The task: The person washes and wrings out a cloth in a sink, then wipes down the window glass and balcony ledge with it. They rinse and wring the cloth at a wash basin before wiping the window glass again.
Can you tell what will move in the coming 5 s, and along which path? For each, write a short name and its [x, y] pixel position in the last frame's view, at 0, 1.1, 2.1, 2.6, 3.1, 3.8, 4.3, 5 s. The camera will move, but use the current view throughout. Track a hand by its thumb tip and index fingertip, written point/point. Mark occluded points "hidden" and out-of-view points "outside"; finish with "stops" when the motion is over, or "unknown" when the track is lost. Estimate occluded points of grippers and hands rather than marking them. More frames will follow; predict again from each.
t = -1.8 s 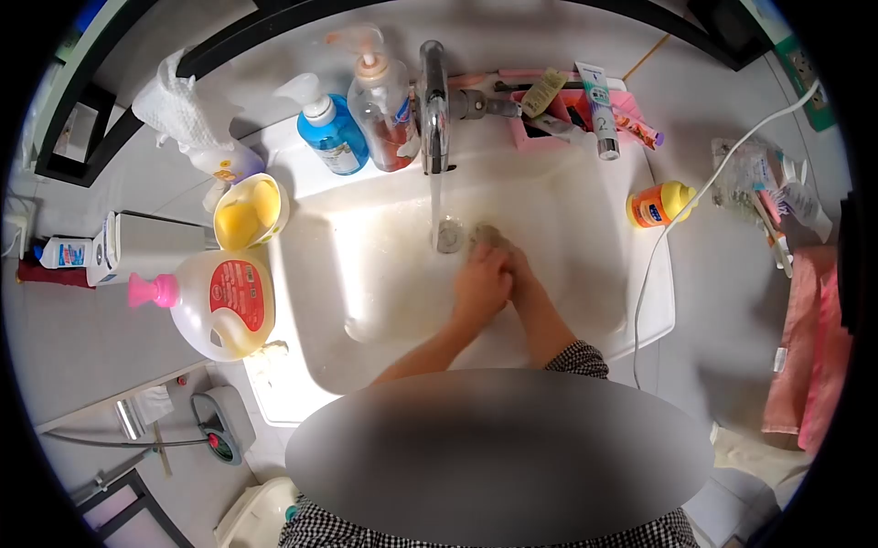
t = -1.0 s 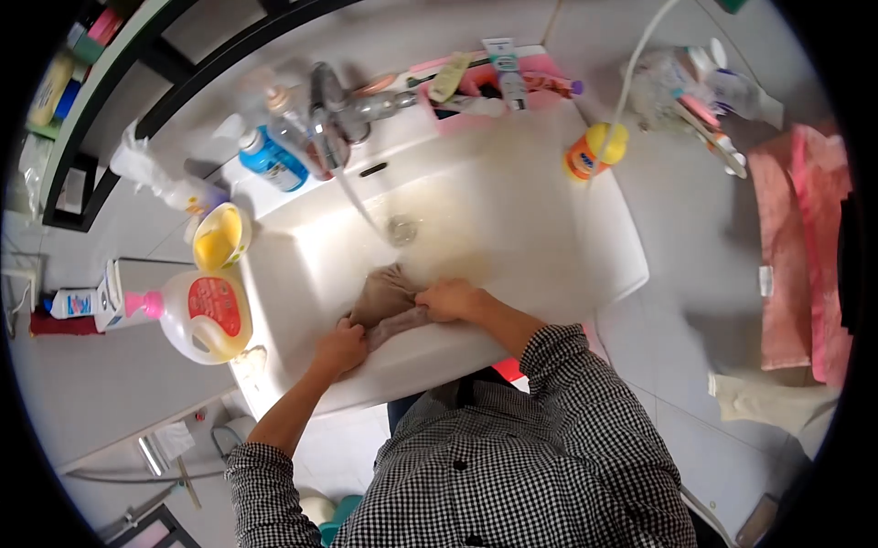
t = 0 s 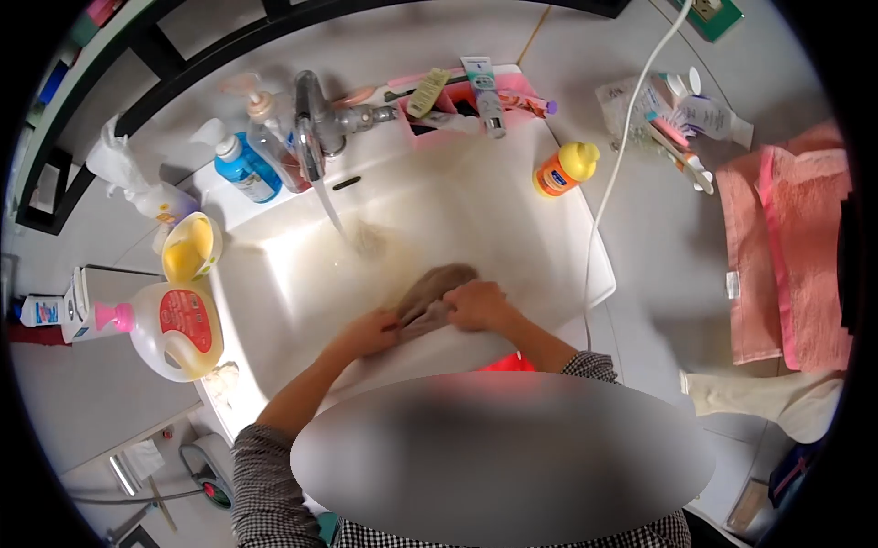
grey-beige cloth: [431, 299] [409, 269] [356, 257] [419, 238] [369, 245] [319, 261] [335, 304] [360, 267]
left hand: [396, 333]/[400, 325] [401, 250]/[388, 241] [307, 250]/[294, 240] [421, 254]/[406, 240] [319, 295]/[307, 283] [300, 301]/[293, 296] [317, 271]/[337, 267] [353, 275]/[349, 259]
right hand: [452, 314]/[449, 310] [401, 249]/[395, 241] [412, 240]/[413, 233] [415, 233]/[400, 237] [426, 233]/[431, 202] [353, 263]/[353, 240] [354, 329]/[347, 296] [359, 233]/[355, 227]

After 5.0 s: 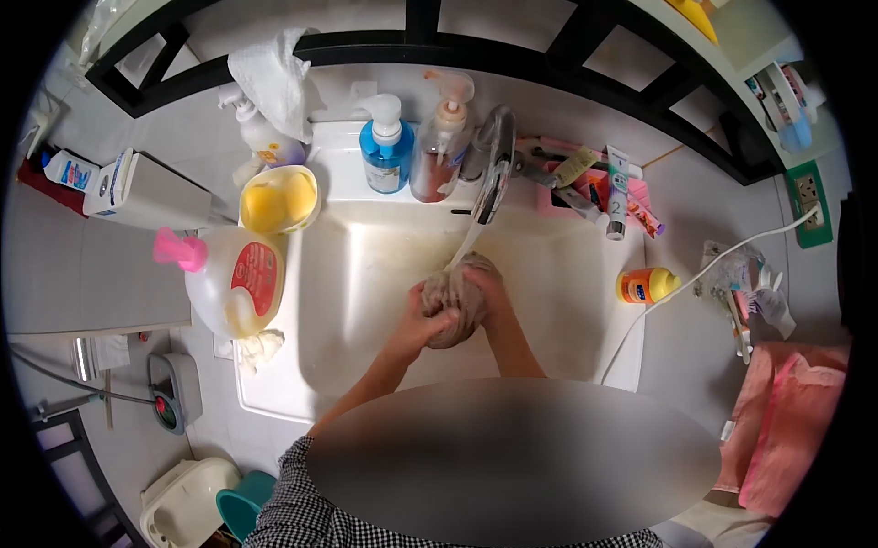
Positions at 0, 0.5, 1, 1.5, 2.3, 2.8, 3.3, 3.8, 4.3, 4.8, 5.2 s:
grey-beige cloth: [454, 299] [457, 287] [456, 290] [441, 334] [440, 289] [440, 288] [434, 293] [457, 288] [454, 275] [459, 269] [464, 274]
left hand: [452, 306]/[444, 285] [437, 285]/[441, 277] [445, 292]/[441, 273] [469, 367]/[473, 368] [441, 278]/[441, 269] [443, 267]/[443, 257] [431, 275]/[433, 264] [466, 237]/[465, 232] [424, 265]/[456, 267] [431, 250]/[424, 237] [431, 243]/[451, 244]
right hand: [467, 268]/[460, 257] [465, 251]/[473, 241] [487, 264]/[463, 261] [423, 322]/[423, 322] [456, 297]/[451, 272] [453, 285]/[456, 273] [456, 286]/[454, 280] [464, 259]/[455, 235] [465, 254]/[465, 235] [483, 255]/[478, 241] [482, 281]/[479, 254]

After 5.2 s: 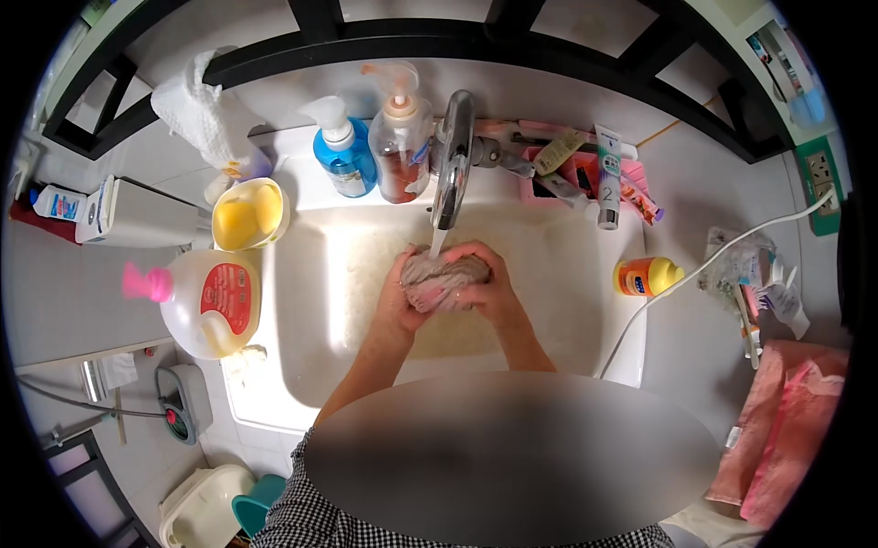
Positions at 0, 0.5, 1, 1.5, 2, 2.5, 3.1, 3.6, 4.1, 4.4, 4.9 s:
grey-beige cloth: [440, 279] [446, 287] [436, 337] [428, 307] [415, 329] [434, 266] [430, 294] [412, 311] [422, 335] [440, 359] [411, 361]
left hand: [406, 247]/[428, 247] [451, 300]/[448, 288] [470, 367]/[472, 360] [450, 348]/[453, 347] [398, 293]/[395, 284] [435, 269]/[420, 243] [400, 266]/[439, 269] [372, 288]/[391, 287] [428, 341]/[417, 340] [459, 387]/[464, 400] [433, 388]/[439, 385]
right hand: [456, 288]/[452, 258] [459, 262]/[438, 264] [423, 331]/[421, 326] [425, 293]/[426, 287] [432, 286]/[435, 287] [446, 264]/[444, 247] [465, 225]/[494, 182] [420, 295]/[423, 275] [435, 305]/[421, 306] [420, 346]/[416, 342] [402, 347]/[399, 339]

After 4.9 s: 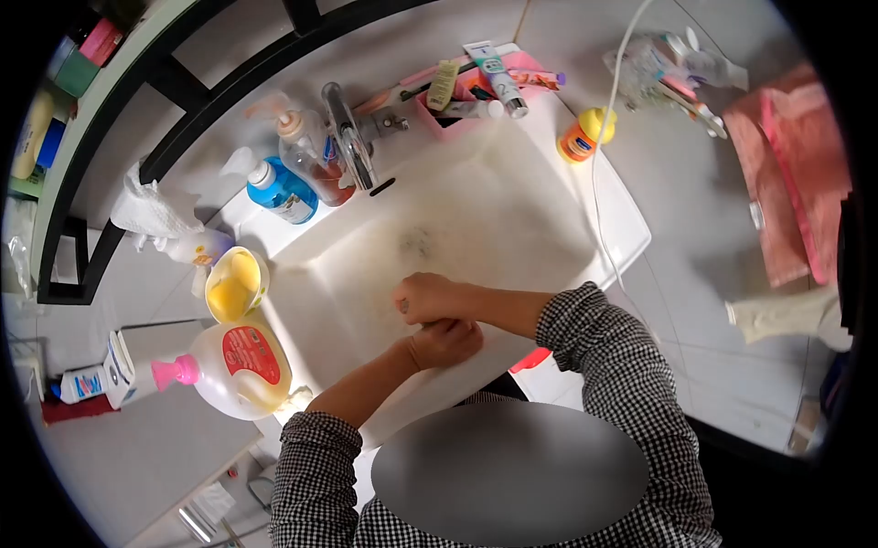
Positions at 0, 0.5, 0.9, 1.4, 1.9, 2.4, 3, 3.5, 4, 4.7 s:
grey-beige cloth: [428, 323] [449, 393] [569, 382] [620, 497] [692, 481] [744, 435] [782, 340] [803, 298] [808, 243] [810, 204]
left hand: [462, 337]/[464, 331] [434, 403]/[431, 383] [568, 399]/[569, 385] [633, 474]/[628, 476] [705, 476]/[703, 472] [755, 429]/[751, 423] [788, 330]/[784, 327] [803, 292]/[800, 287] [798, 233]/[796, 232] [809, 208]/[806, 207]
right hand: [413, 316]/[407, 311] [461, 380]/[470, 355] [570, 387]/[572, 382] [630, 507]/[627, 504] [688, 482]/[697, 476] [744, 432]/[746, 427] [784, 342]/[782, 338] [808, 299]/[805, 296] [819, 249]/[817, 246] [815, 202]/[813, 201]

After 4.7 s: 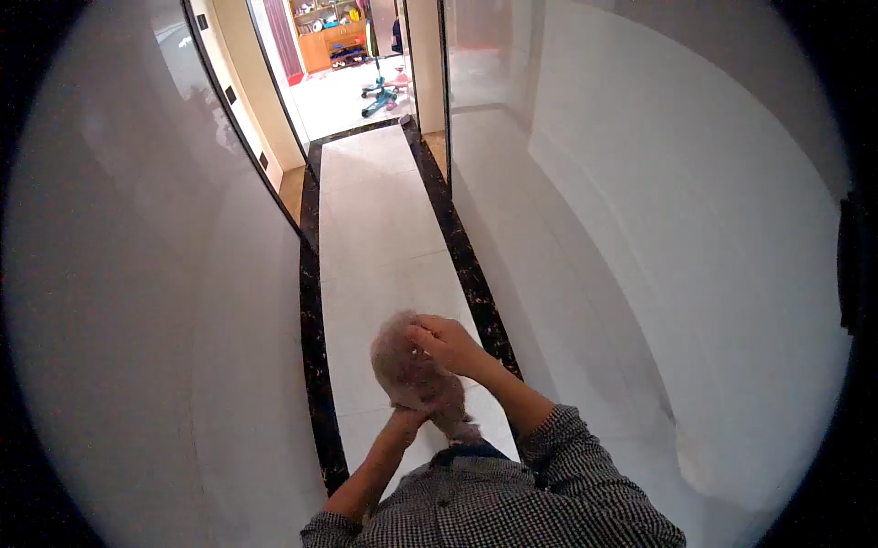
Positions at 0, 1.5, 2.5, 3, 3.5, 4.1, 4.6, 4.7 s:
grey-beige cloth: [416, 373] [398, 73] [481, 54] [524, 51] [549, 53] [575, 59] [612, 60] [617, 61]
left hand: [437, 398]/[433, 376] [386, 71]/[386, 69] [478, 56]/[486, 53] [521, 54]/[530, 53] [547, 55]/[555, 55] [576, 55]/[583, 55] [613, 58]/[618, 57] [617, 58]/[623, 58]
right hand: [416, 332]/[408, 330] [408, 75]/[411, 74] [500, 46]/[507, 47] [522, 43]/[517, 33] [531, 65]/[524, 68] [583, 67]/[579, 72] [620, 65]/[618, 68] [625, 66]/[622, 69]

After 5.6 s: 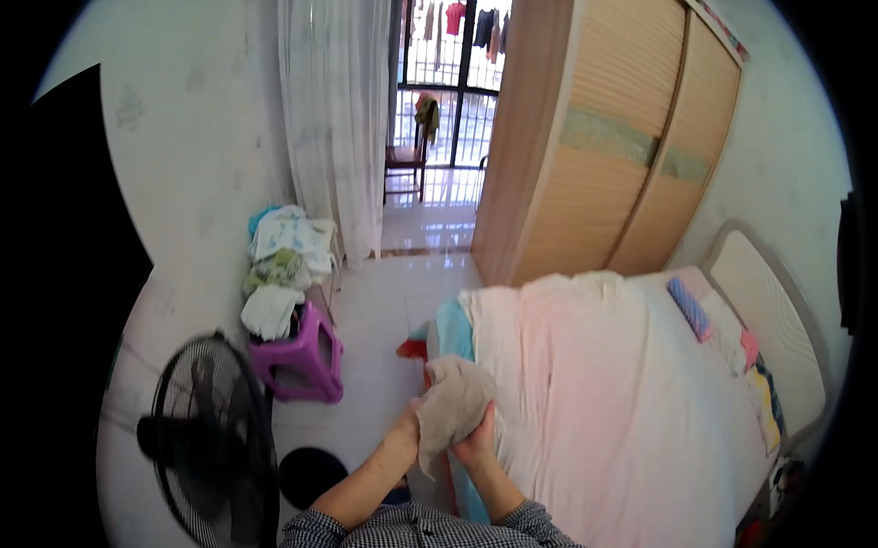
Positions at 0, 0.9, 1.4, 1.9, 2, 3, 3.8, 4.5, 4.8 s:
grey-beige cloth: [453, 407] [403, 177] [433, 140] [455, 121] [457, 118] [484, 93] [481, 69] [511, 51] [505, 74]
left hand: [451, 414]/[461, 395] [379, 183]/[379, 183] [425, 145]/[427, 148] [444, 120]/[444, 120] [448, 117]/[448, 117] [477, 90]/[477, 89] [480, 74]/[478, 71] [510, 51]/[510, 48] [501, 76]/[502, 73]
right hand: [497, 400]/[460, 386] [421, 169]/[415, 175] [439, 130]/[439, 133] [463, 121]/[463, 124] [465, 116]/[465, 118] [490, 92]/[491, 93] [479, 71]/[477, 66] [513, 49]/[517, 45] [503, 75]/[506, 71]

